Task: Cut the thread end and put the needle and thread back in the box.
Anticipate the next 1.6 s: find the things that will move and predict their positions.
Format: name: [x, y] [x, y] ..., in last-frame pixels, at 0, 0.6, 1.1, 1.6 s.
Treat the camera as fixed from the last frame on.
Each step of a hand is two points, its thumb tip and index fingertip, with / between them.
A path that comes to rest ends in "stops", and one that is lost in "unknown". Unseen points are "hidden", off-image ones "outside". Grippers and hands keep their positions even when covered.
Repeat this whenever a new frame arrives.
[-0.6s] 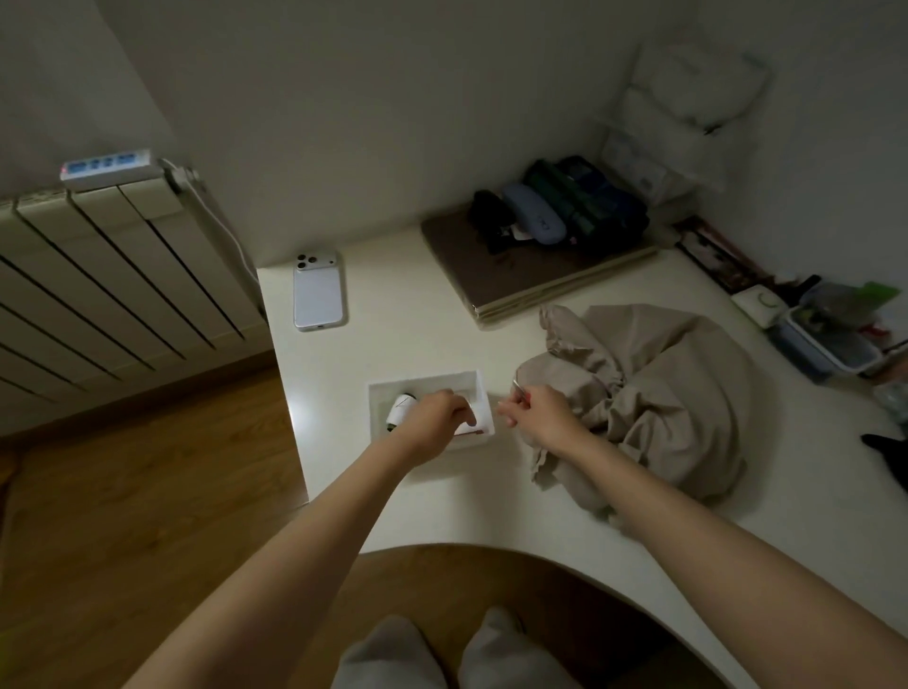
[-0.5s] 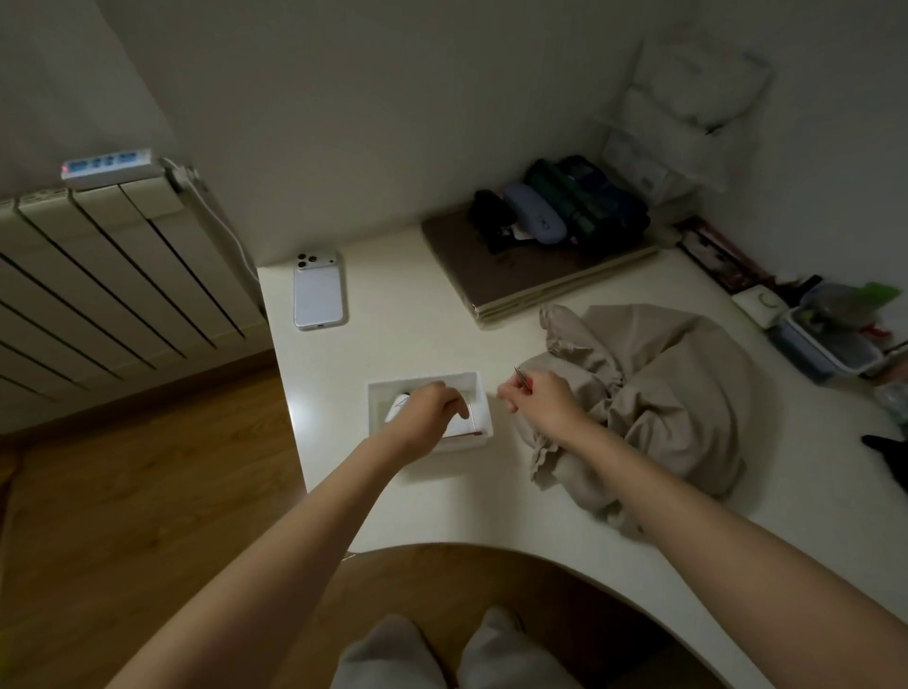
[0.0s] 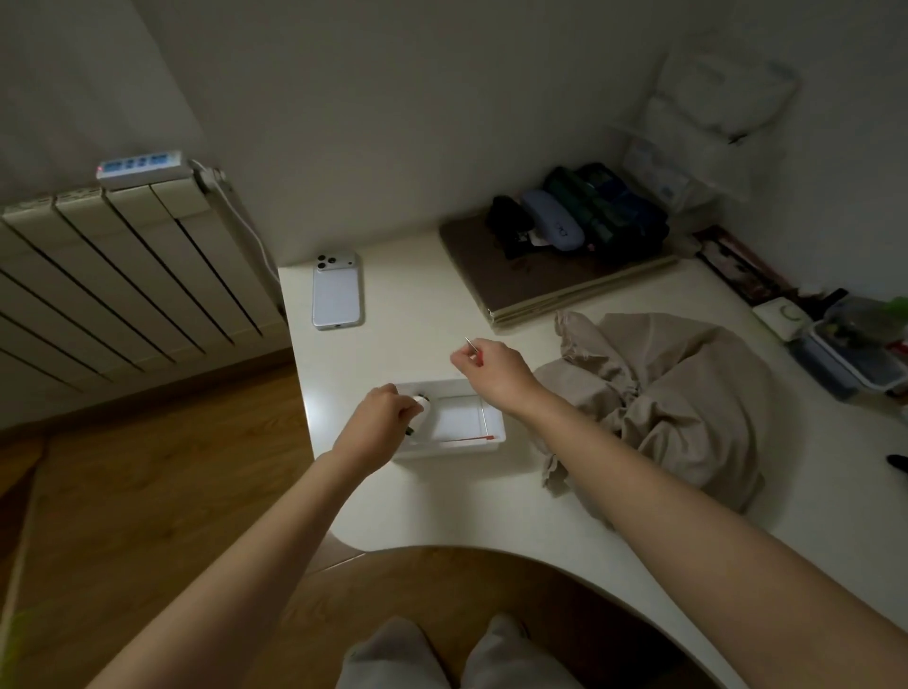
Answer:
red thread snips: [471, 439] [454, 402] [450, 407] [462, 402]
small white plastic box: [448, 418] [437, 416] [439, 407] [443, 396]
left hand: [414, 400]/[419, 407] [427, 435]/[430, 426] [435, 429]/[425, 426] [438, 418]/[422, 414]
right hand: [452, 355]/[456, 359] [461, 416]/[460, 394] [474, 408]/[461, 393] [505, 404]/[484, 393]

